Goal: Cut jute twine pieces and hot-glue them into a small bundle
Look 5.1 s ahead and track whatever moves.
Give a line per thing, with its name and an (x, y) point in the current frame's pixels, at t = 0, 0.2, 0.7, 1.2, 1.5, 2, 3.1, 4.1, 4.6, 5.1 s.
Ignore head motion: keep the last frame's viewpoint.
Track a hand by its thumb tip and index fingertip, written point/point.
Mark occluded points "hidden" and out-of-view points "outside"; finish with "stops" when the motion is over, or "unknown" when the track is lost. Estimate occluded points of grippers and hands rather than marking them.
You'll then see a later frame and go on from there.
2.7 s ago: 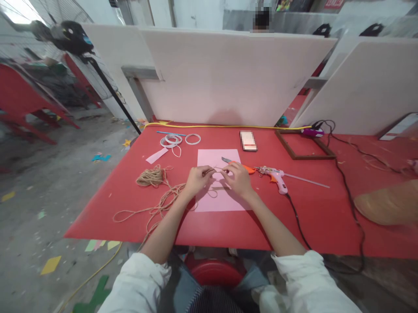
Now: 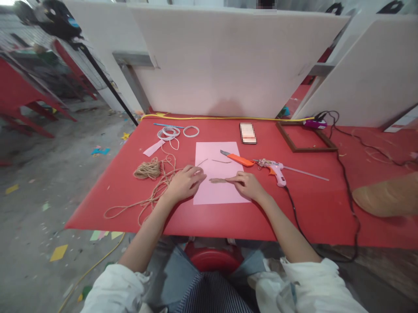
pink hot glue gun: (276, 170) (276, 170) (276, 170) (276, 170) (276, 170) (276, 170) (278, 168) (250, 171) (240, 174) (238, 173)
short jute twine piece: (219, 179) (219, 179) (222, 181) (218, 178) (216, 176) (220, 162) stops
short jute twine piece: (202, 162) (202, 162) (202, 162) (202, 162) (202, 162) (201, 165) (165, 143) (217, 176) (213, 179) (210, 177)
left hand: (199, 180)/(206, 177) (205, 177)/(210, 171) (211, 188)/(215, 179) (180, 176)/(182, 175) (179, 169)/(178, 167) (197, 163)/(197, 163) (167, 140)/(169, 141) (210, 173)/(212, 174) (210, 177)/(208, 178) (208, 176)/(207, 178)
right hand: (236, 181)/(225, 180) (235, 181)/(225, 180) (236, 182)/(225, 181) (227, 179)/(225, 177) (225, 174)/(226, 176) (233, 160)/(233, 160) (279, 169)/(280, 171) (249, 174)/(253, 184) (239, 178)/(241, 181) (236, 179)/(241, 177)

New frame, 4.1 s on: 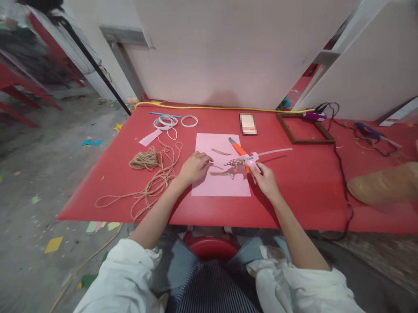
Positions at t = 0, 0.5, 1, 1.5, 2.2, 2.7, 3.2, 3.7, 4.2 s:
pink hot glue gun: (251, 161) (240, 164) (237, 164) (236, 163) (233, 164) (233, 165) (240, 165) (247, 167) (243, 166)
right hand: (250, 164)/(252, 174) (238, 169)/(240, 172) (236, 169)/(240, 168) (234, 170)/(240, 167) (232, 170)/(238, 166) (231, 172)/(237, 167) (238, 172)/(243, 171) (239, 179)/(248, 175) (240, 175)/(245, 169)

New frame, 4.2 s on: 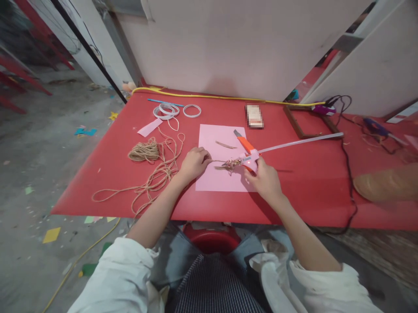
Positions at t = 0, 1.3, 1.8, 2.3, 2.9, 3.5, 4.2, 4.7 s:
pink hot glue gun: (251, 160) (248, 160) (250, 160) (250, 159) (255, 159) (257, 160) (287, 154) (283, 156)
right hand: (247, 170)/(252, 163) (249, 171)/(251, 168) (253, 171)/(254, 167) (256, 169)/(257, 166) (261, 170)/(261, 166) (263, 170)/(263, 165) (283, 155)/(286, 156) (283, 157)/(288, 157)

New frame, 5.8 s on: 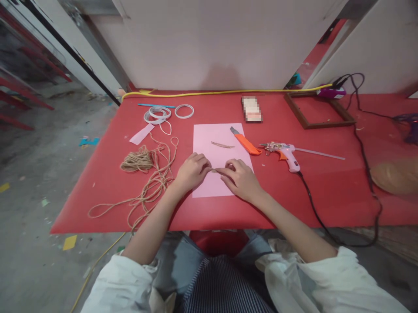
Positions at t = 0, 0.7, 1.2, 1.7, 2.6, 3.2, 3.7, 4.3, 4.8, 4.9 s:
left hand: (211, 167)/(209, 169) (214, 184)/(214, 168) (212, 185)/(213, 169) (216, 186)/(217, 168) (216, 189)/(216, 169) stops
right hand: (221, 176)/(215, 170) (235, 172)/(227, 166) (230, 176)/(226, 170) (234, 177)/(228, 170) (227, 182)/(225, 170) (249, 140)/(245, 147) (264, 115)/(258, 110) (258, 120)/(251, 114) (232, 178)/(225, 171) (232, 178)/(224, 171)

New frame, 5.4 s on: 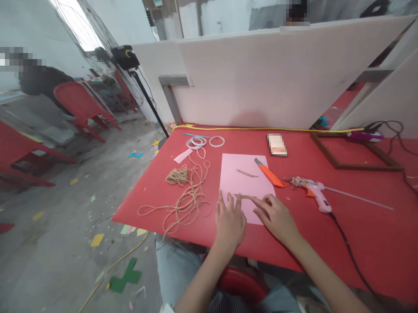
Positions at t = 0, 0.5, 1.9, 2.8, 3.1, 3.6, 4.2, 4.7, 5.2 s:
short jute twine piece: (248, 174) (248, 174) (248, 174) (248, 174) (248, 174) (248, 174) (252, 173) (249, 177) (248, 190)
left hand: (239, 212)/(239, 194) (240, 212)/(241, 194) (240, 213)/(241, 194) (235, 209)/(236, 193) (212, 203)/(211, 196) (197, 195)/(196, 190) (227, 181)/(232, 178) (244, 182)/(245, 181) (239, 189)/(242, 190)
right hand: (254, 208)/(250, 198) (251, 209)/(249, 196) (252, 210)/(248, 196) (261, 204)/(254, 197) (279, 198)/(266, 195) (260, 182)/(258, 181) (261, 174)/(258, 169) (258, 180)/(255, 175) (262, 195)/(254, 193)

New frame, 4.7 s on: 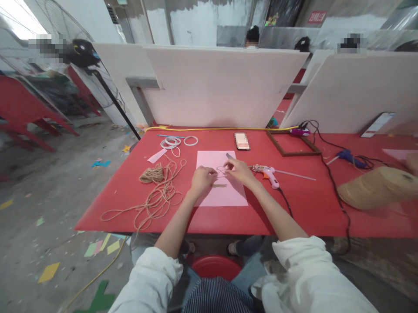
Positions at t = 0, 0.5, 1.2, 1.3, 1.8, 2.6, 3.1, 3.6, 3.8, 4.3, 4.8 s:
short jute twine piece: (219, 170) (219, 181) (218, 184) (218, 184) (209, 180) (207, 184) (208, 183) (213, 184) stops
left hand: (215, 174)/(216, 174) (212, 181)/(214, 182) (207, 183)/(208, 184) (207, 182)/(208, 183) (200, 174)/(201, 169) (204, 195)/(206, 186) (203, 195)/(208, 183) (200, 198)/(209, 186) stops
right hand: (227, 171)/(224, 167) (230, 183)/(224, 183) (228, 184)/(226, 184) (226, 183)/(227, 184) (211, 185)/(213, 187) (210, 185)/(212, 189) (210, 186)/(210, 187) (217, 192)/(213, 189) (215, 197)/(209, 189) stops

